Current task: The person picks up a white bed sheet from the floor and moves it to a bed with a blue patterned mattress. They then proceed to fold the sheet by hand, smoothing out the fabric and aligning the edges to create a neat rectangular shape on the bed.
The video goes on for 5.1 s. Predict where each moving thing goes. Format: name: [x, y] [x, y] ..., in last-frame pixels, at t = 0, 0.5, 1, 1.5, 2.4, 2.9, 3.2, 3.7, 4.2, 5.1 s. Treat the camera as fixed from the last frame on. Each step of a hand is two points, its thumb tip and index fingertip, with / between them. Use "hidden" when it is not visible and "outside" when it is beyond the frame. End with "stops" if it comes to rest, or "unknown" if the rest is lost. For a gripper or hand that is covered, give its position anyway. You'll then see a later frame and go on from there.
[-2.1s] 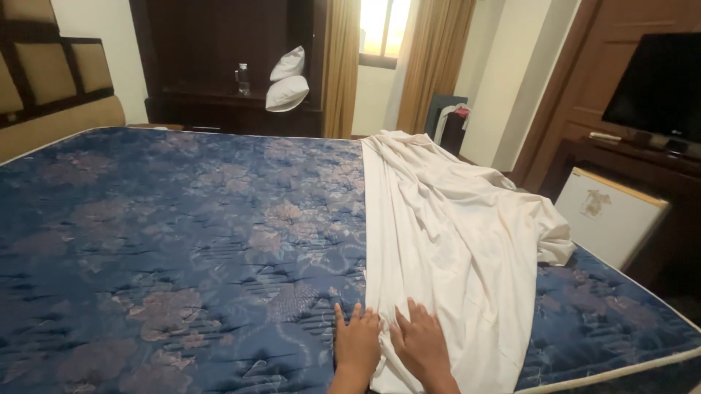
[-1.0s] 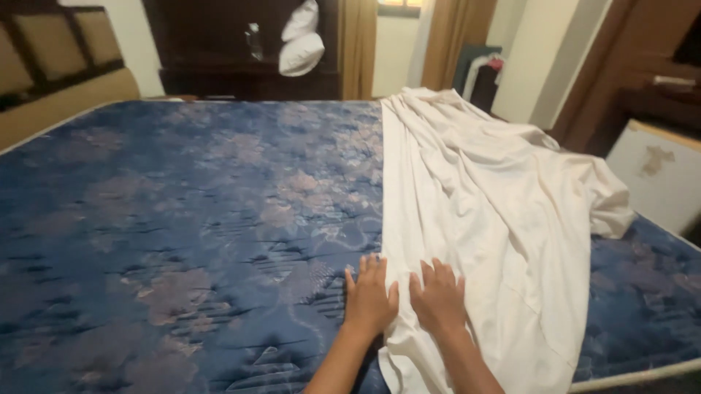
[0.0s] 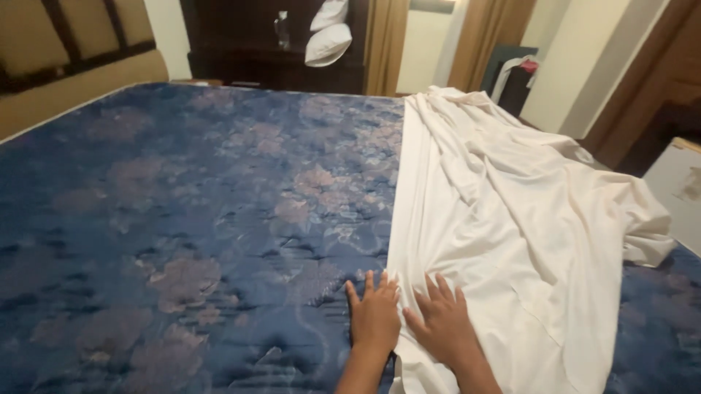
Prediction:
white bed sheet: [509, 230] [496, 203] [482, 211] [481, 210] [506, 221] [503, 235] [495, 233] [480, 223] [493, 216] [475, 218]
left hand: [397, 299]/[394, 281] [400, 279]/[393, 266] [388, 286]/[381, 272] [392, 285]/[374, 261] [380, 314]/[375, 287] [376, 317]/[371, 288] [373, 317]/[366, 291] [364, 299]/[358, 272] [389, 292]/[378, 266] [375, 267]/[359, 246]
right hand: [406, 314]/[413, 290] [416, 295]/[419, 273] [415, 294]/[417, 270] [408, 275]/[415, 251] [392, 308]/[403, 281] [385, 316]/[395, 284] [379, 321]/[390, 288] [385, 297]/[389, 273] [398, 282]/[400, 271] [393, 274]/[401, 251]

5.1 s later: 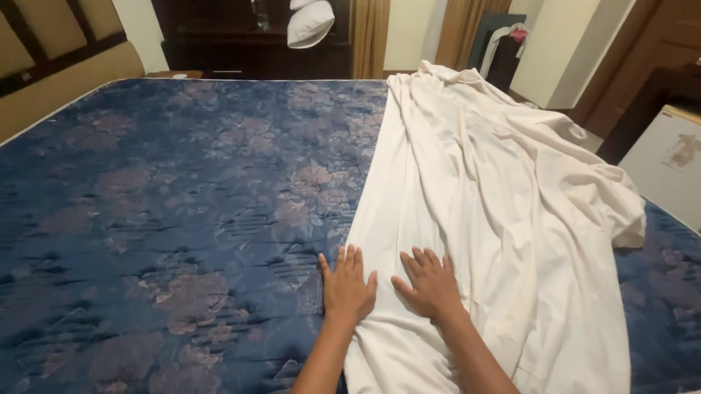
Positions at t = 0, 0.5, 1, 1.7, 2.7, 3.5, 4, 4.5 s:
white bed sheet: [491, 219] [502, 218] [502, 225] [500, 225] [496, 219] [451, 214] [449, 215] [443, 207]
left hand: [374, 275]/[356, 249] [375, 278]/[367, 255] [371, 283]/[367, 263] [368, 286]/[365, 265] [366, 285]/[359, 269] [323, 283]/[322, 267] [298, 302]/[299, 279] [314, 273]/[301, 249]
right hand: [394, 283]/[404, 255] [386, 280]/[406, 258] [382, 285]/[391, 264] [380, 289]/[385, 267] [379, 292]/[384, 269] [346, 318]/[354, 280] [317, 331]/[323, 288] [324, 290]/[331, 262]

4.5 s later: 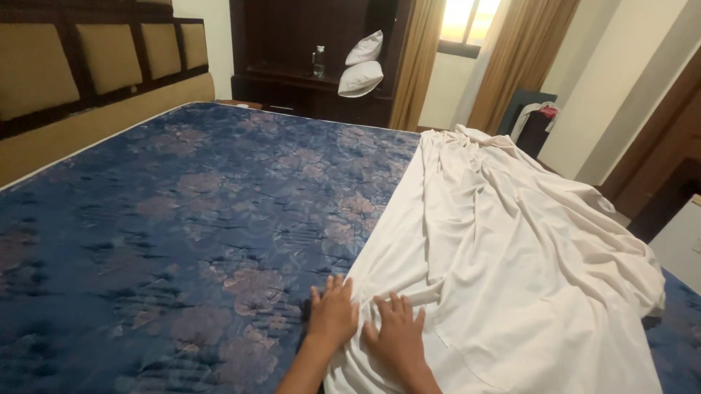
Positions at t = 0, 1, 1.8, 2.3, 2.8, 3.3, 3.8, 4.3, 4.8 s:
white bed sheet: [495, 265] [484, 256] [485, 246] [502, 237] [499, 235] [502, 238] [504, 233] [488, 233] [482, 233]
left hand: [357, 306]/[347, 280] [355, 319]/[348, 288] [352, 315]/[351, 291] [368, 293]/[355, 271] [364, 295]/[358, 282] [365, 301]/[364, 285] [361, 313]/[361, 291] [355, 292]/[348, 274] [354, 289]/[343, 272]
right hand: [367, 324]/[376, 299] [357, 327]/[364, 300] [371, 319]/[371, 299] [383, 280]/[386, 262] [380, 281]/[383, 265] [379, 281]/[380, 270] [380, 289]/[378, 277] [380, 288]/[377, 277] [364, 298]/[369, 277]

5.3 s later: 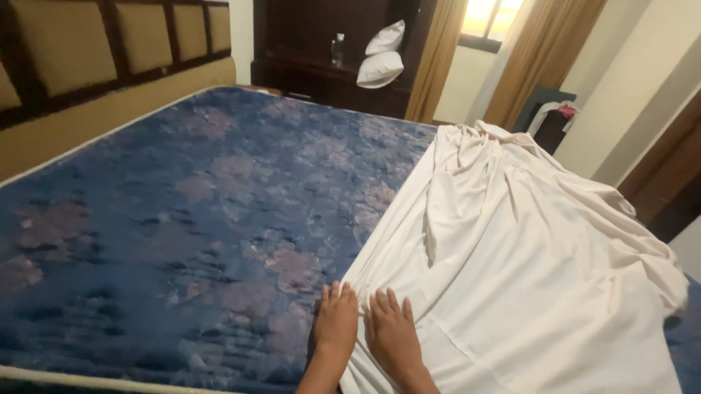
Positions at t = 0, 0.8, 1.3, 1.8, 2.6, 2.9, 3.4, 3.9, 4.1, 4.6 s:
white bed sheet: [515, 265] [520, 290] [500, 311] [504, 296] [507, 260] [506, 254] [522, 278] [526, 283] [528, 287] [519, 265]
left hand: [353, 306]/[352, 289] [323, 312]/[329, 294] [393, 370]/[385, 330] [393, 377]/[384, 333] [409, 297]/[402, 266] [411, 278]/[404, 251] [405, 309]/[409, 292] [423, 360]/[407, 318] [423, 357]/[407, 317] [410, 303]/[400, 276]
right hand: [369, 317]/[373, 299] [358, 324]/[365, 303] [408, 370]/[413, 352] [413, 334]/[415, 321] [419, 292]/[428, 268] [422, 275]/[429, 255] [426, 296]/[432, 277] [435, 358]/[454, 324] [435, 354]/[459, 319] [435, 301]/[454, 275]

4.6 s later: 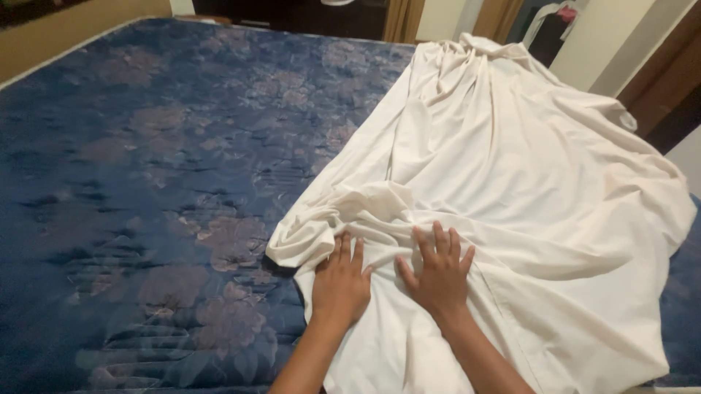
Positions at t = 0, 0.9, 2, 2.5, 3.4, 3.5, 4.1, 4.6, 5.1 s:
white bed sheet: [487, 208] [479, 185] [451, 200] [457, 201] [459, 159] [456, 155] [466, 166] [468, 156] [448, 166]
left hand: [371, 268]/[356, 238] [373, 222]/[363, 199] [369, 340]/[356, 287] [371, 337]/[378, 302] [355, 225]/[351, 206] [356, 224]/[353, 206] [359, 231]/[355, 217] [385, 248]/[382, 220] [328, 254]/[337, 234]
right hand: [398, 261]/[417, 229] [399, 217]/[411, 195] [396, 327]/[400, 291] [412, 330]/[410, 294] [380, 220]/[381, 205] [381, 220]/[381, 205] [396, 229]/[392, 227] [391, 255]/[399, 221] [347, 259]/[343, 233]

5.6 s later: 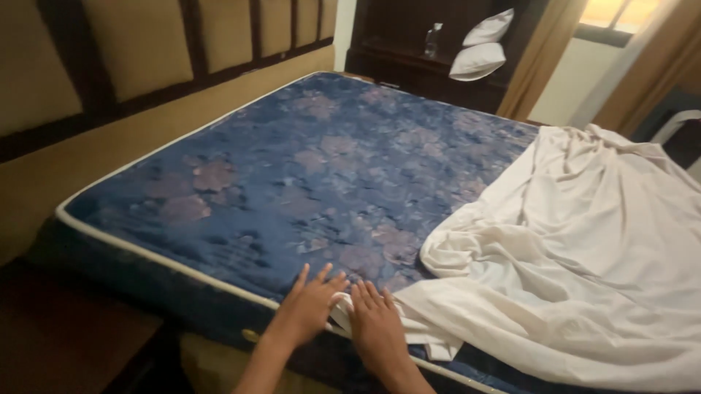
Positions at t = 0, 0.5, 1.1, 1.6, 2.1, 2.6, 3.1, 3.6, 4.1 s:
white bed sheet: [570, 257] [595, 259] [589, 223] [595, 240] [587, 270] [594, 251] [592, 255] [592, 264] [621, 277]
left hand: [338, 297]/[345, 282] [333, 294]/[346, 261] [429, 292]/[442, 266] [428, 337]/[444, 319] [418, 383]/[426, 371] [462, 312]/[450, 272] [455, 306]/[449, 282] [448, 337]/[448, 315] [480, 336]/[476, 310]
right hand: [352, 308]/[356, 287] [352, 323]/[359, 281] [478, 307]/[484, 264] [494, 348]/[487, 319] outside/[470, 371] [469, 307]/[488, 284] [468, 313]/[481, 291] [473, 353]/[485, 324] [518, 343]/[525, 321]

